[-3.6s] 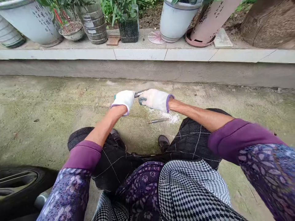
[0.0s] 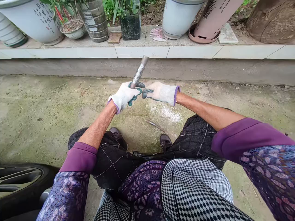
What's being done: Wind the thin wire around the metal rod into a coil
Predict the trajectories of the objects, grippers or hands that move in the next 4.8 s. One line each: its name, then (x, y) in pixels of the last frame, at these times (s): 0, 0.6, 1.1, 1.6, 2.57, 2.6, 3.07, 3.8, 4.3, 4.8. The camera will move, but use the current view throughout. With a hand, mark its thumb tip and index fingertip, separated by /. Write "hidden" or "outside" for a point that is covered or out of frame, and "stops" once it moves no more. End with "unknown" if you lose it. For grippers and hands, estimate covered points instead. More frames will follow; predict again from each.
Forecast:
rod with thick wire coil: (139, 73) (141, 85) (132, 74) (138, 60) (148, 67) (149, 67) (155, 60) (152, 86) (150, 75) (154, 95)
left hand: (141, 91)/(142, 88) (139, 98)/(139, 97) (143, 83)/(142, 79) unknown
right hand: (145, 96)/(145, 98) (152, 82)/(146, 78) (145, 89)/(142, 90) (147, 76)/(145, 71) (158, 76)/(158, 70) (159, 75)/(158, 70) (162, 66)/(160, 72) (157, 90)/(160, 89) (157, 79)/(155, 85) (157, 98)/(162, 98)

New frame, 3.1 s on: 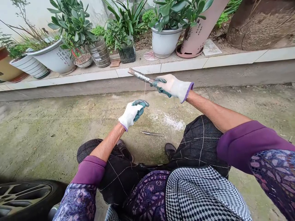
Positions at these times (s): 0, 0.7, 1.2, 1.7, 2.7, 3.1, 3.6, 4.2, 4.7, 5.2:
rod with thick wire coil: (146, 79) (149, 99) (144, 91) (151, 106) (150, 107) (146, 96) (146, 115) (145, 99) (140, 109) (148, 104)
left hand: (146, 105)/(147, 105) (146, 109)/(148, 111) (141, 111)/(143, 111) (143, 111)/(145, 113) (144, 113)/(145, 114) (144, 114)/(145, 115) (140, 115)/(142, 116) (142, 108)/(142, 109) (138, 107)/(140, 107) (143, 110)/(144, 111)
right hand: (152, 83)/(152, 88) (154, 101)/(157, 101) (149, 93)/(149, 98) (154, 108)/(158, 108) (154, 108)/(158, 108) (150, 100)/(154, 99) (153, 116)/(155, 117) (149, 102)/(153, 102) (146, 108)/(148, 112) (153, 106)/(156, 107)

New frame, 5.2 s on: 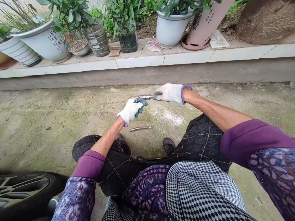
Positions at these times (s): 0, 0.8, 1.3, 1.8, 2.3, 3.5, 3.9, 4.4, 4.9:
rod with thick wire coil: (149, 97) (146, 108) (147, 94) (148, 77) (152, 105) (152, 105) (147, 96) (145, 105) (148, 99)
right hand: (155, 100)/(158, 101) (153, 110)/(155, 113) (154, 96)/(156, 97) (154, 83)/(155, 87) (156, 105)/(161, 105) (155, 106)/(163, 106) (152, 99)/(153, 98) (152, 107)/(152, 110) (153, 101)/(157, 101)

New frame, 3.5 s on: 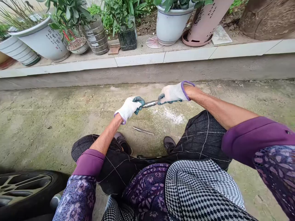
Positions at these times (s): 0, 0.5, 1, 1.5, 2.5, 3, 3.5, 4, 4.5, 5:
rod with thick wire coil: (152, 104) (147, 94) (145, 104) (148, 98) (149, 110) (146, 97) (144, 105) (148, 98) (141, 87) (148, 111)
left hand: (142, 105)/(143, 104) (142, 105)/(145, 103) (140, 103)/(142, 102) (142, 105)/(145, 104) (139, 106)/(142, 105) (142, 107)/(144, 105) (140, 102)/(142, 102) (142, 108)/(145, 106) (139, 99)/(141, 98) (139, 108)/(142, 107)
right hand: (155, 104)/(163, 104) (152, 98)/(153, 97) (152, 106)/(152, 109) (153, 100)/(157, 100) (154, 111)/(159, 110) (152, 99)/(155, 99) (152, 107)/(152, 109) (154, 102)/(156, 101) (145, 93)/(148, 94) (155, 111)/(158, 111)

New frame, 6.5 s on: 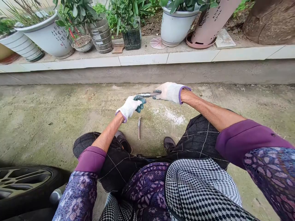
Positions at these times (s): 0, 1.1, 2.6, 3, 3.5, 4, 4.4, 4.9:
rod with thick wire coil: (148, 95) (150, 103) (151, 101) (146, 90) (148, 110) (149, 96) (145, 94) (150, 105)
rod with small wire wrap: (139, 128) (137, 122) (135, 123) (143, 123) (134, 117) (140, 122) (134, 113) (133, 115)
right hand: (155, 99)/(156, 98) (157, 106)/(160, 106) (157, 105)/(159, 104) (150, 96)/(152, 96) (157, 112)/(159, 111) (154, 99)/(156, 99) (151, 101)/(151, 102) (158, 107)/(160, 106)

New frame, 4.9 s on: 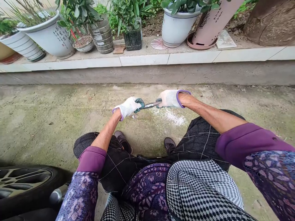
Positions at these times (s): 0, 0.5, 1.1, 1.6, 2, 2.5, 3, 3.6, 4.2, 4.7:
rod with thick wire coil: (151, 105) (147, 89) (150, 107) (149, 100) (149, 94) (145, 79) (250, 19) (150, 70) (143, 77) (147, 75)
rod with small wire wrap: (134, 115) (136, 117) (131, 118) (127, 119) (141, 115) (143, 112) (132, 120) (139, 126) stops
left hand: (142, 108)/(144, 108) (144, 102)/(145, 101) (142, 106)/(144, 107) (141, 104)/(143, 104) (144, 100)/(144, 100) (144, 102)/(144, 101) (130, 109)/(131, 108) (137, 70)/(139, 71) (141, 86)/(143, 85) (141, 89)/(145, 88)
right hand: (158, 107)/(161, 106) (152, 95)/(154, 94) (158, 110)/(160, 109) unknown

